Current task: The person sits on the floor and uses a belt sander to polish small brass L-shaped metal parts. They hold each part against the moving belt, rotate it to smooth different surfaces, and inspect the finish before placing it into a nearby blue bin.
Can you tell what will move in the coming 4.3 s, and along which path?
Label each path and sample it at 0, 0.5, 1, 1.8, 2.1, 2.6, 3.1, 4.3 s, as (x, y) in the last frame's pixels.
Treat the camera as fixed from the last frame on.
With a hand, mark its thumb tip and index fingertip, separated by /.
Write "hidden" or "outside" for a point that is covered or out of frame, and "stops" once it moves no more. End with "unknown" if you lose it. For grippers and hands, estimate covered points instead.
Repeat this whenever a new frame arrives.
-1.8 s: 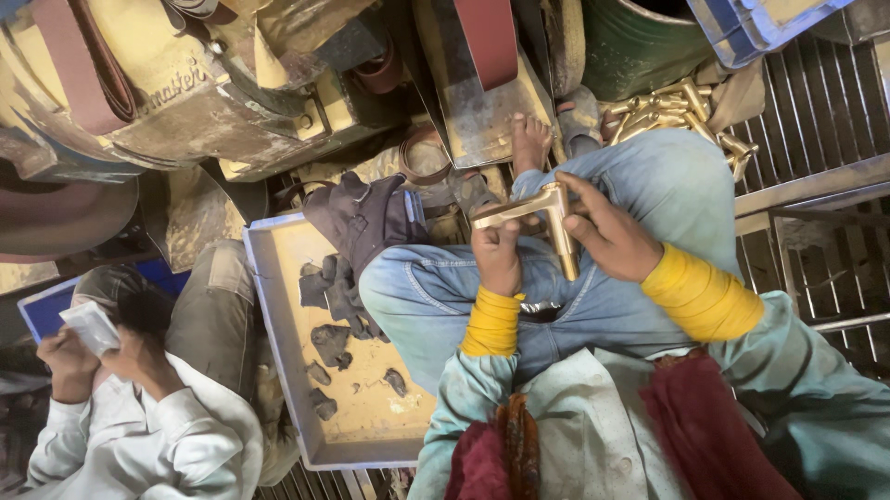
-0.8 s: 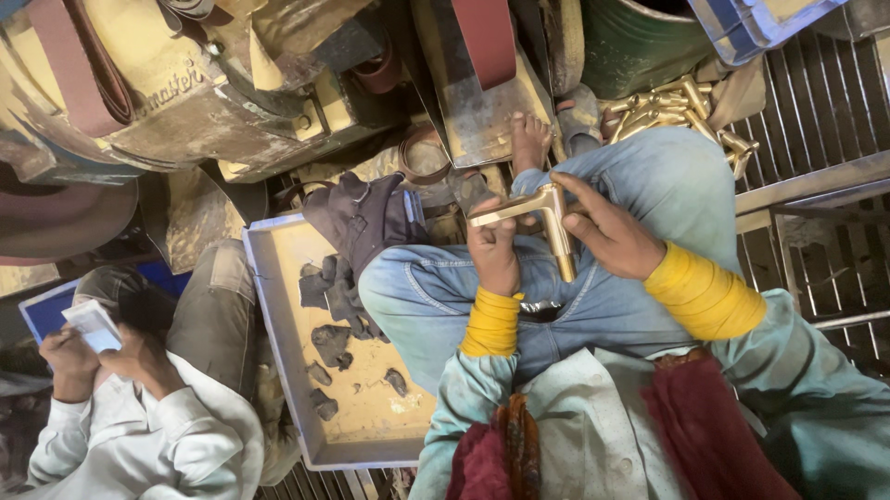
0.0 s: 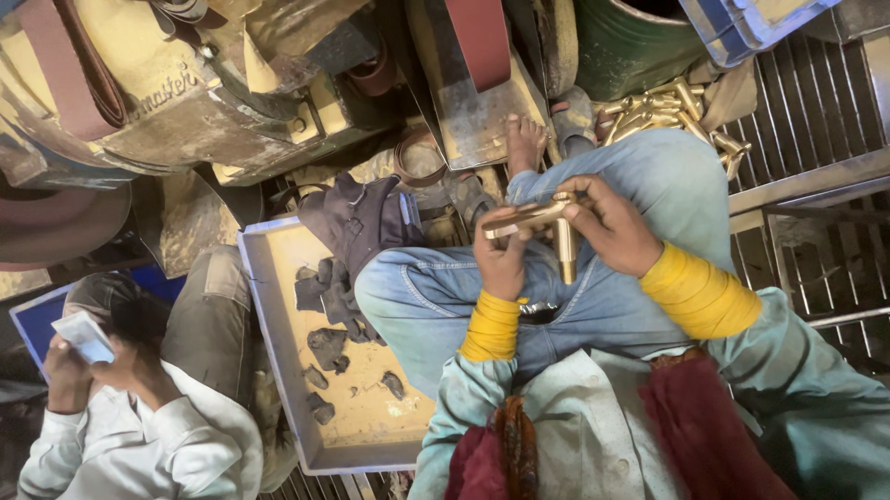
left hand: (526, 228)/(510, 210) (515, 222)/(509, 204) (510, 218)/(511, 200) (520, 223)/(510, 204) (516, 220)/(509, 202) (514, 218)/(511, 200) stops
right hand: (568, 210)/(561, 193) (573, 206)/(559, 193) (569, 208)/(560, 193) (568, 209)/(562, 193) (572, 205)/(560, 194) (574, 204)/(558, 191) (572, 204)/(557, 188) (573, 220)/(550, 177)

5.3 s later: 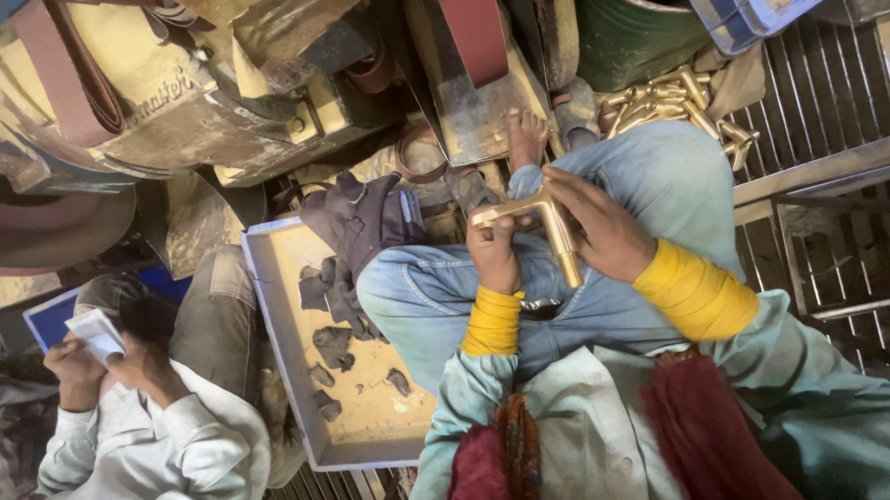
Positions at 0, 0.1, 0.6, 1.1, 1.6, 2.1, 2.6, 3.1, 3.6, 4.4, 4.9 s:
brass L-shaped part: (545, 207) (545, 208) (548, 212) (550, 215) (549, 217) (550, 214) (567, 220) stops
left hand: (505, 215)/(503, 210) (506, 219)/(501, 210) (509, 222)/(500, 208) (511, 222)/(502, 205) (509, 222)/(503, 206) (507, 223)/(502, 202) (510, 229)/(516, 214) (520, 233)/(521, 215) (533, 227)/(519, 212) (538, 227)/(520, 208) (543, 229)/(520, 205)
right hand: (562, 232)/(548, 177) (559, 231)/(550, 172) (558, 233)/(551, 171) (561, 237)/(553, 172) (559, 239)/(546, 180) (558, 232)/(549, 194) (574, 203)/(564, 179) (575, 197)/(563, 183) stops

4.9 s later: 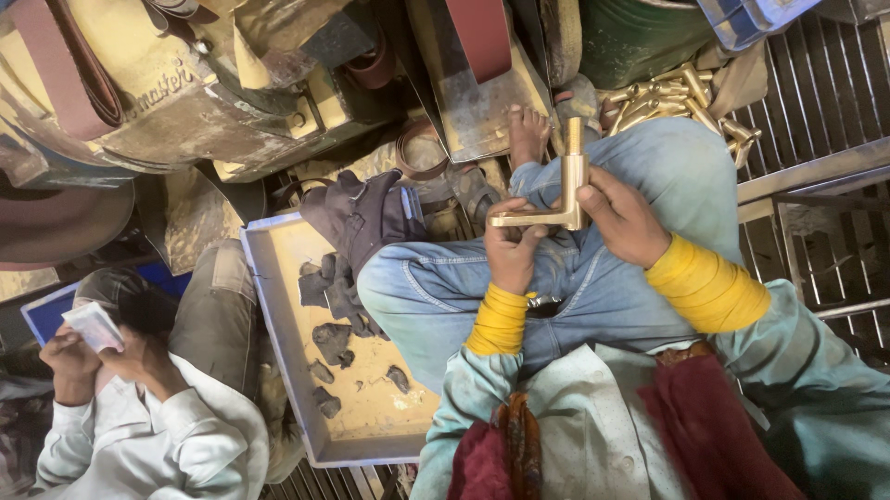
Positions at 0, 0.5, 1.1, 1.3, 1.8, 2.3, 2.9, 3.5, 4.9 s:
left hand: (545, 226)/(521, 202) (548, 226)/(522, 200) (546, 224)/(521, 199) (547, 226)/(519, 199) (566, 246)/(558, 224) (570, 246)/(558, 225) (541, 228)/(526, 195) (528, 223)/(514, 186) (518, 217)/(511, 184)
right hand: (583, 189)/(566, 171) (582, 188)/(567, 169) (578, 189)/(565, 169) (574, 195)/(564, 167) (572, 199)/(558, 172) (572, 200)/(560, 168) (579, 194)/(576, 151) (576, 201)/(575, 157) (588, 185)/(570, 170)

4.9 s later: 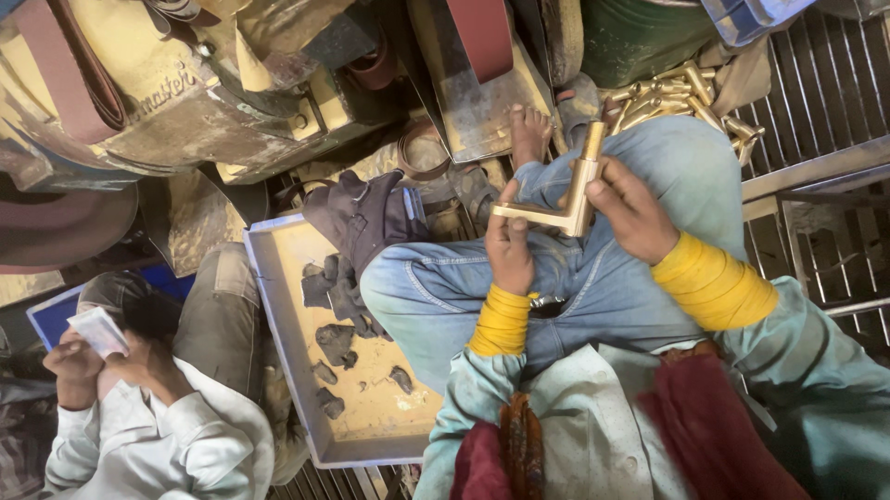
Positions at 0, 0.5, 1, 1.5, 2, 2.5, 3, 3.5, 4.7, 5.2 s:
brass L-shaped part: (573, 218) (571, 219) (568, 219) (565, 221) (530, 165) (525, 152) (527, 149) (530, 136) (526, 91) (553, 171)
left hand: (520, 216)/(513, 184) (521, 219)/(505, 181) (520, 218)/(504, 182) (516, 214)/(504, 178) (493, 125)/(522, 124) (492, 108)/(519, 110) (497, 107)/(520, 104) (497, 107)/(521, 98) (500, 85)/(515, 81) (502, 161)/(511, 141)
right hand: (591, 184)/(573, 169) (584, 189)/(571, 173) (581, 191)/(571, 172) (580, 194)/(570, 165) (557, 161)/(552, 144) (545, 146)/(546, 129) (548, 138)/(539, 131) (555, 120)/(546, 115) (552, 69)/(544, 83) (584, 140)/(560, 119)

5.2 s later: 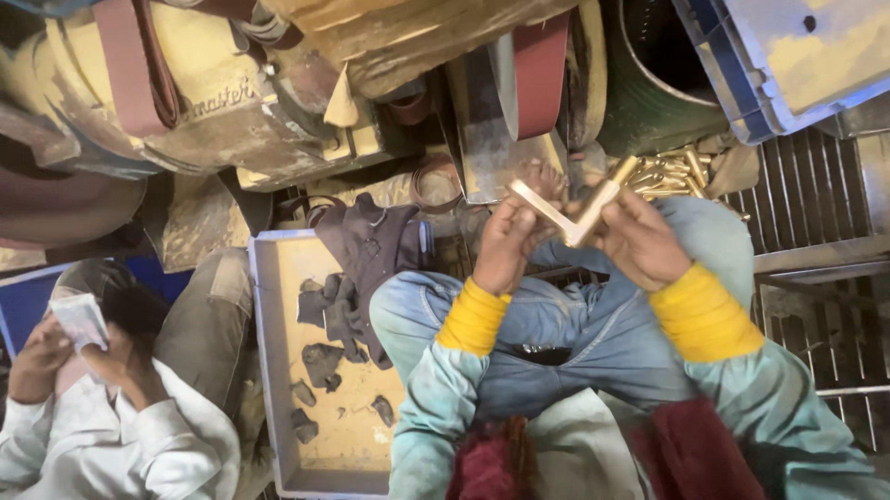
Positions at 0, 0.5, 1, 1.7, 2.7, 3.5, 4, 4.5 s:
brass L-shaped part: (576, 231) (591, 251) (591, 262) (569, 271) (559, 264) stops
left hand: (530, 213)/(539, 197) (559, 266)/(559, 241) (574, 291)/(578, 272) (521, 265)/(518, 237) (512, 253)/(514, 229) stops
right hand: (610, 208)/(588, 184) (613, 227)/(589, 194) (610, 237)/(585, 198) (593, 248)/(570, 216) (579, 243)/(565, 215) (581, 238)/(567, 214) (580, 236)/(566, 216) (583, 235)/(566, 225)

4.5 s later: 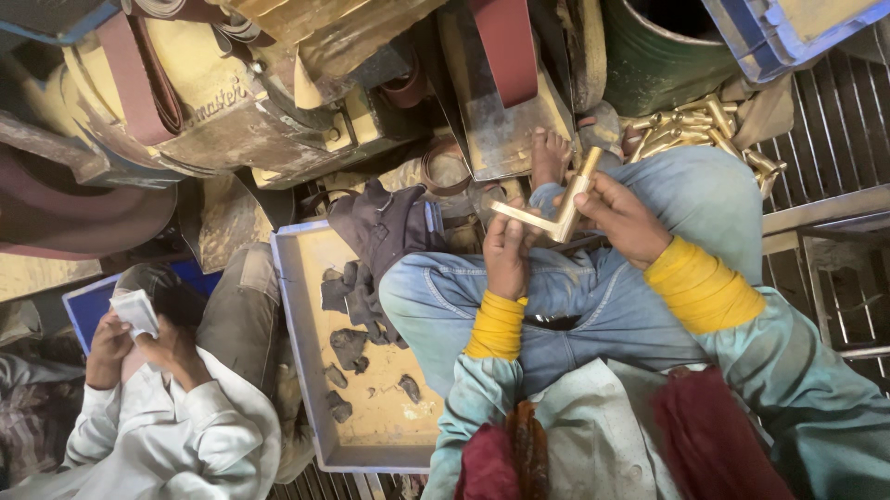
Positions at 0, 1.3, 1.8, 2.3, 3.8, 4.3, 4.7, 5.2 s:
brass L-shaped part: (562, 228) (540, 113) (552, 208) (564, 238) (554, 232) (559, 227) (556, 220) (515, 221)
left hand: (514, 223)/(518, 203) (519, 97)/(536, 91) (516, 179)/(535, 163) (524, 218)/(533, 191) (517, 207)/(526, 184) (520, 210)/(529, 189) (521, 206)/(525, 192) (486, 202)/(493, 184)
right hand: (580, 194)/(564, 186) (550, 89)/(536, 101) (593, 195)/(576, 175) (601, 229)/(580, 206) (590, 219)/(571, 200) (586, 207)/(571, 191) (587, 205)/(576, 186) (538, 199)/(532, 183)

